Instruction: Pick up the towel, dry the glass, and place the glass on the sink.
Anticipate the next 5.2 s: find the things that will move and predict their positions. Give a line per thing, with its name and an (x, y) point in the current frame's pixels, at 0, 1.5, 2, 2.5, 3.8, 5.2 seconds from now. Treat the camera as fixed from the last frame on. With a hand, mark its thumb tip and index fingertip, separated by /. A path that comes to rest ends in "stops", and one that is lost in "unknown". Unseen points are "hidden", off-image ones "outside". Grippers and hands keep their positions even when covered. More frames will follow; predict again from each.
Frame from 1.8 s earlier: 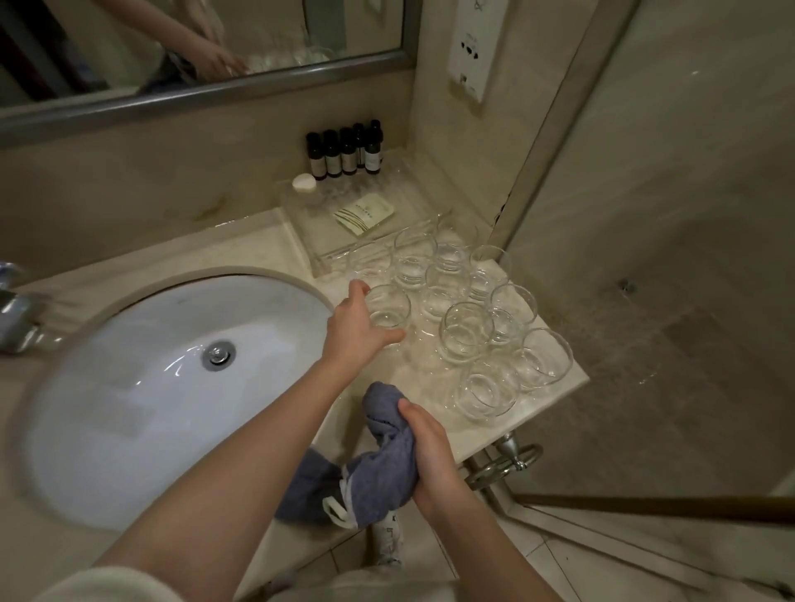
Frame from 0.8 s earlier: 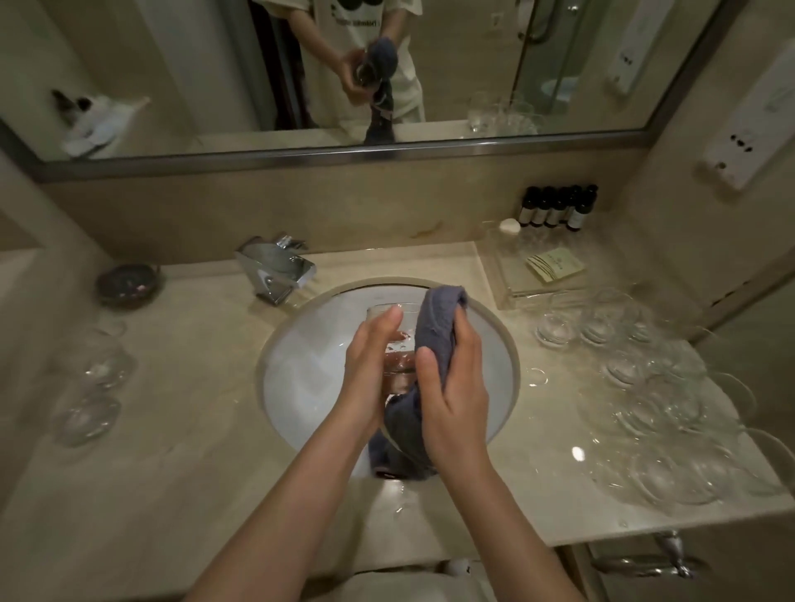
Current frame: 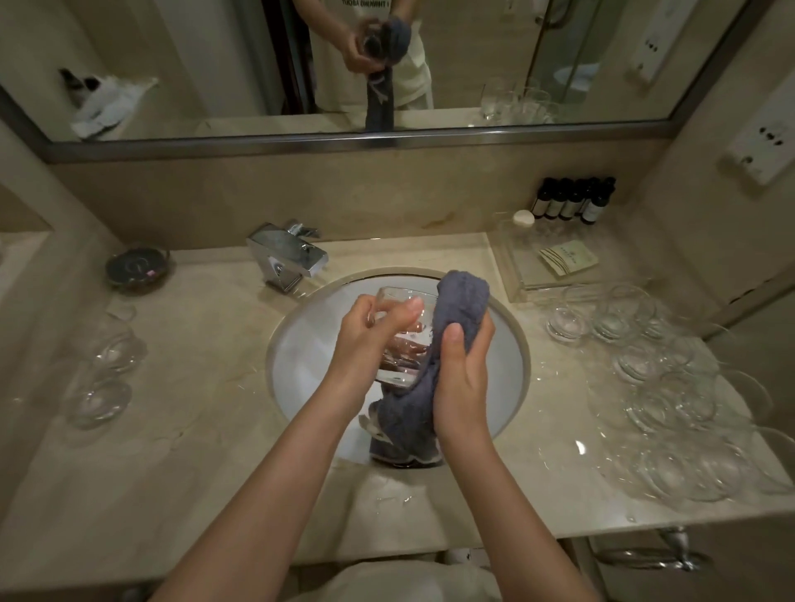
blue-grey towel: (429, 379) (430, 398) (398, 425) (383, 448) (387, 429) (317, 461)
clear drinking glass: (404, 335) (387, 367) (371, 360) (375, 354) (385, 337) (258, 362)
left hand: (424, 306)/(409, 303) (360, 329)/(389, 331) (356, 313)/(350, 337) (364, 294)/(366, 305) (391, 328)/(404, 320) (240, 351)/(247, 360)
right hand: (452, 314)/(467, 291) (443, 335)/(451, 312) (349, 408)/(360, 349) (356, 398)/(352, 382) (406, 341)/(354, 360) (292, 402)/(278, 423)

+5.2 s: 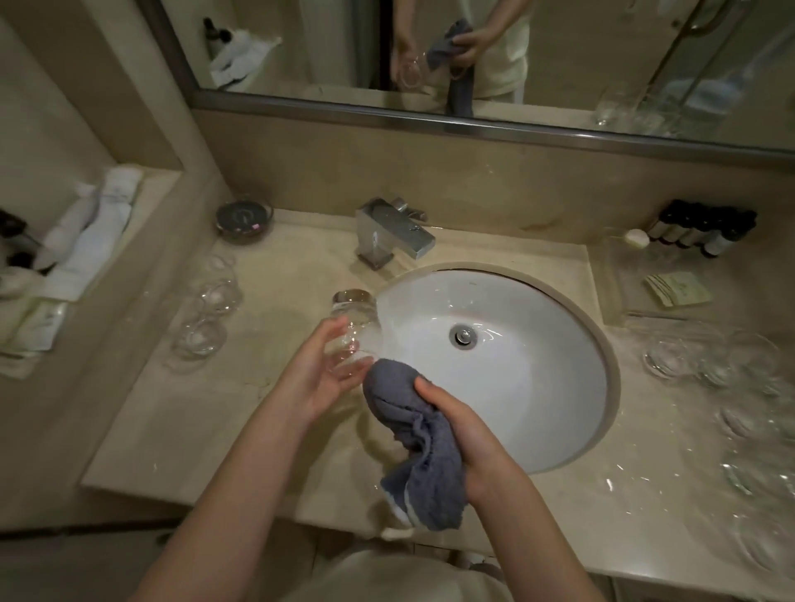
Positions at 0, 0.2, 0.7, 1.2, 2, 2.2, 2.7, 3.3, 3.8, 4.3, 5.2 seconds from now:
blue-grey towel: (422, 444) (401, 436) (352, 436) (334, 437) (324, 437) (325, 438) (339, 439) (505, 486) (648, 544) (675, 523) (691, 431)
clear drinking glass: (353, 333) (298, 331) (213, 371) (190, 377) (200, 370) (199, 366) (181, 375) stops
clear drinking glass: (672, 354) (672, 354) (672, 354) (672, 354) (672, 354) (672, 354) (672, 354) (672, 354) (672, 354) (670, 348) (640, 358)
left hand: (353, 321)/(353, 330) (298, 325)/(270, 315) (225, 374)/(175, 339) (198, 384)/(155, 346) (207, 380)/(169, 341) (207, 376)/(169, 337) (231, 356)/(203, 319) (488, 384)/(483, 356) (669, 397)/(648, 360) (705, 378)/(680, 320) (706, 342)/(657, 327)
right hand: (408, 382)/(385, 398) (385, 378)/(371, 396) (337, 376)/(323, 396) (321, 377)/(308, 398) (317, 381)/(304, 398) (318, 381)/(305, 397) (335, 380)/(320, 398) (552, 442)/(518, 437) (713, 504)/(670, 497) (710, 469)/(669, 469) (736, 386)/(734, 344)

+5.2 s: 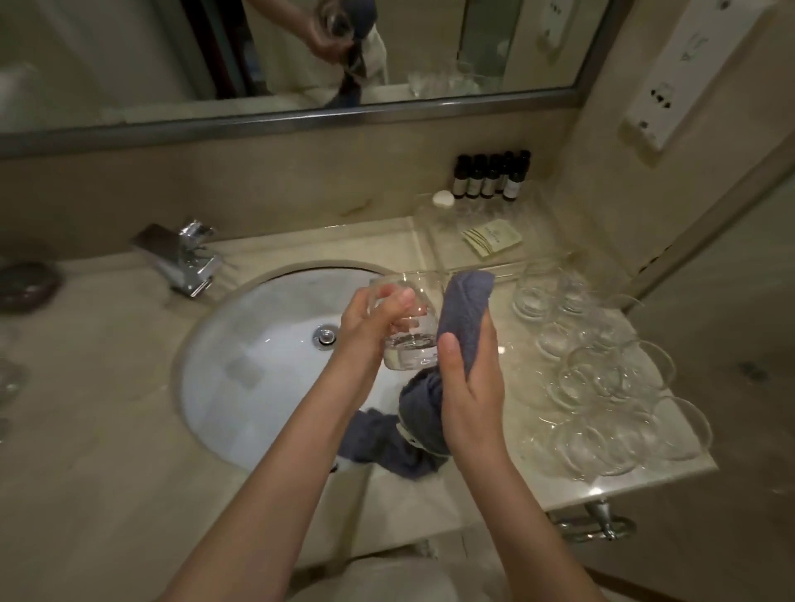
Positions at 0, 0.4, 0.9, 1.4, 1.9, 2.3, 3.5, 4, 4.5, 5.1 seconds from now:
blue-grey towel: (432, 385) (402, 384) (421, 387) (434, 394) (444, 385) (442, 393) (409, 452) (404, 444) (420, 457) (399, 455)
clear drinking glass: (407, 323) (382, 331) (398, 340) (407, 349) (406, 346) (411, 343) (401, 337) (400, 327) (387, 367) (357, 386)
left hand: (418, 296)/(410, 289) (365, 292)/(400, 309) (391, 296)/(410, 305) (400, 315)/(411, 305) (416, 311)/(420, 325) (435, 334)/(404, 321) (409, 291)/(390, 313) (442, 311)/(427, 308) (395, 335)/(391, 347) (351, 338)/(354, 350)
right hand: (446, 332)/(463, 287) (423, 322)/(438, 293) (450, 326)/(444, 298) (458, 325)/(443, 300) (467, 321)/(458, 297) (466, 326)/(463, 301) (382, 392)/(372, 361) (388, 369)/(378, 342) (379, 408)/(361, 389) (364, 393)/(341, 393)

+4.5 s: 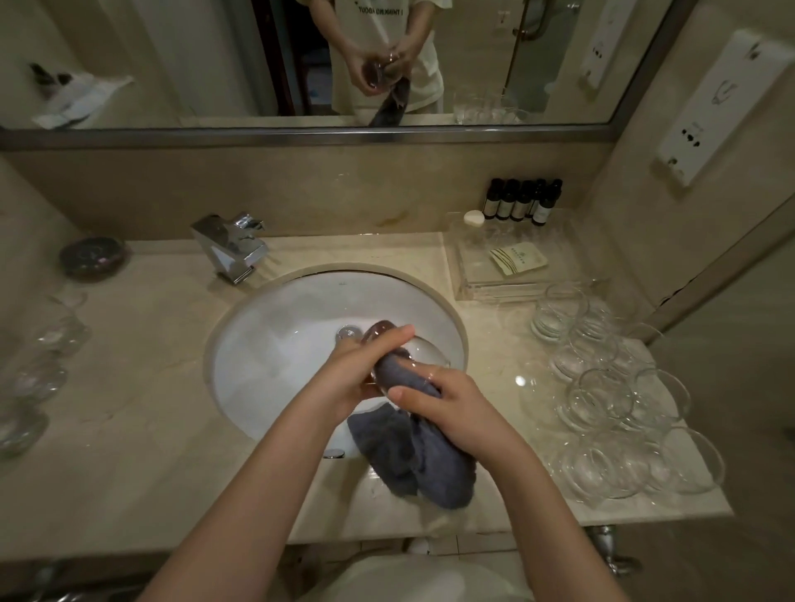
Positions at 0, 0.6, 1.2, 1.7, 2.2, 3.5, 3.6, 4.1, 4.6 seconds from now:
blue-grey towel: (422, 441) (403, 432) (335, 421) (252, 434) (182, 434) (101, 467) (107, 467) (115, 468) (126, 469)
clear drinking glass: (402, 360) (372, 370) (309, 352) (226, 369) (136, 391) outside outside outside outside
left hand: (412, 327)/(408, 341) (372, 322)/(374, 335) (307, 299)/(311, 314) (238, 315)/(245, 333) (115, 327)/(171, 358) outside outside (5, 480)/outside (3, 482)/outside
right hand: (390, 389)/(376, 372) (378, 368)/(357, 372) (299, 358)/(296, 354) (203, 371)/(200, 366) (131, 364)/(146, 392) (44, 426)/(80, 426) (59, 423)/(84, 425) (54, 428)/(97, 428) (71, 428)/(109, 428)

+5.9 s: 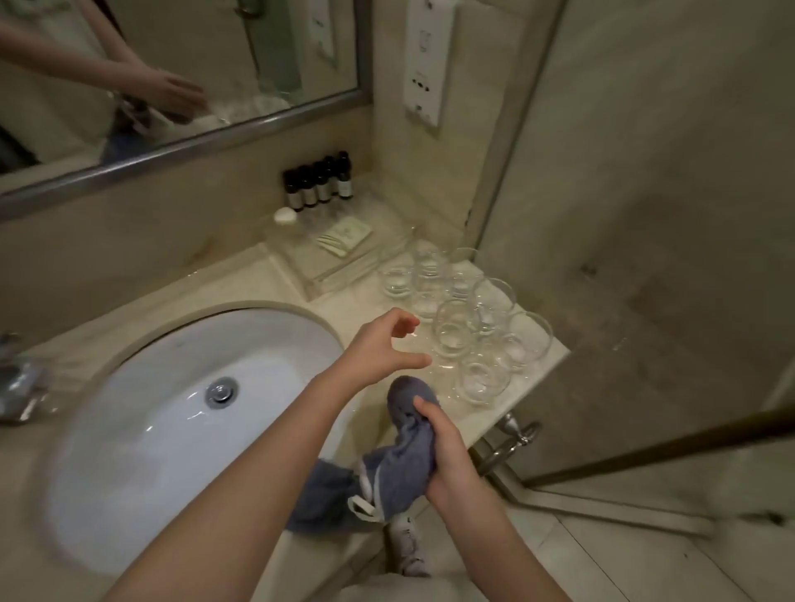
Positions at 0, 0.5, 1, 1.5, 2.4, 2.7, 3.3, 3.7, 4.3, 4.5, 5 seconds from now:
blue-grey towel: (391, 465) (408, 473) (388, 473) (364, 405) (344, 407) (347, 413) (327, 419) (323, 416) (319, 418) (313, 412) (295, 427)
clear drinking glass: (481, 379) (489, 367) (456, 347) (318, 351) (305, 381) (309, 382) (279, 395) (274, 394) (268, 393) (262, 392) (255, 408)
left hand: (431, 364)/(419, 329) (509, 400)/(483, 336) (476, 360)/(442, 308) (302, 306)/(304, 316) (323, 337)/(286, 349) (289, 341)/(290, 352) (275, 357)/(258, 374) (273, 352)/(279, 368) (276, 355)/(247, 365) (283, 358)/(255, 364) (248, 381)/(268, 384)
right hand: (399, 399)/(398, 402) (415, 424)/(411, 417) (389, 410)/(383, 408) (365, 348)/(367, 324) (338, 351)/(334, 319) (345, 350)/(341, 329) (314, 357)/(309, 329) (309, 351)/(304, 333) (303, 359)/(297, 331) (300, 357)/(294, 328) (280, 391)/(278, 339)

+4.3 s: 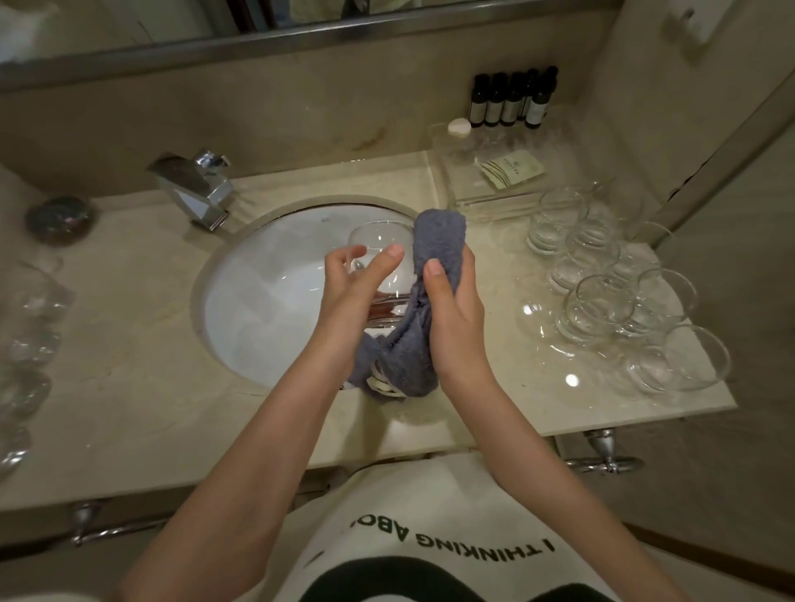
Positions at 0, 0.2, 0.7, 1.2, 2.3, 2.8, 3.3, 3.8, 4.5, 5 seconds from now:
blue-grey towel: (416, 320) (413, 312) (393, 314) (395, 319) (415, 320) (386, 359) (383, 361) (382, 363) (383, 359) (389, 360)
clear drinking glass: (383, 273) (378, 269) (368, 279) (355, 281) (357, 265) (370, 282) (372, 273) (371, 283) (360, 286) (359, 303)
left hand: (403, 240)/(374, 245) (408, 248)/(381, 248) (370, 252)/(385, 271) (366, 246)/(352, 261) (354, 236)/(363, 235) (386, 229)/(373, 251) (398, 242)/(386, 255) (382, 238)/(384, 255) (355, 253)/(368, 246) (357, 260)/(362, 266)
right hand: (426, 256)/(431, 230) (424, 252)/(429, 227) (394, 272)/(411, 226) (409, 263)/(413, 239) (417, 266)/(431, 236) (341, 336)/(344, 283) (350, 316)/(347, 288) (356, 327)/(351, 299) (375, 287)/(335, 293) (367, 302)/(341, 315)

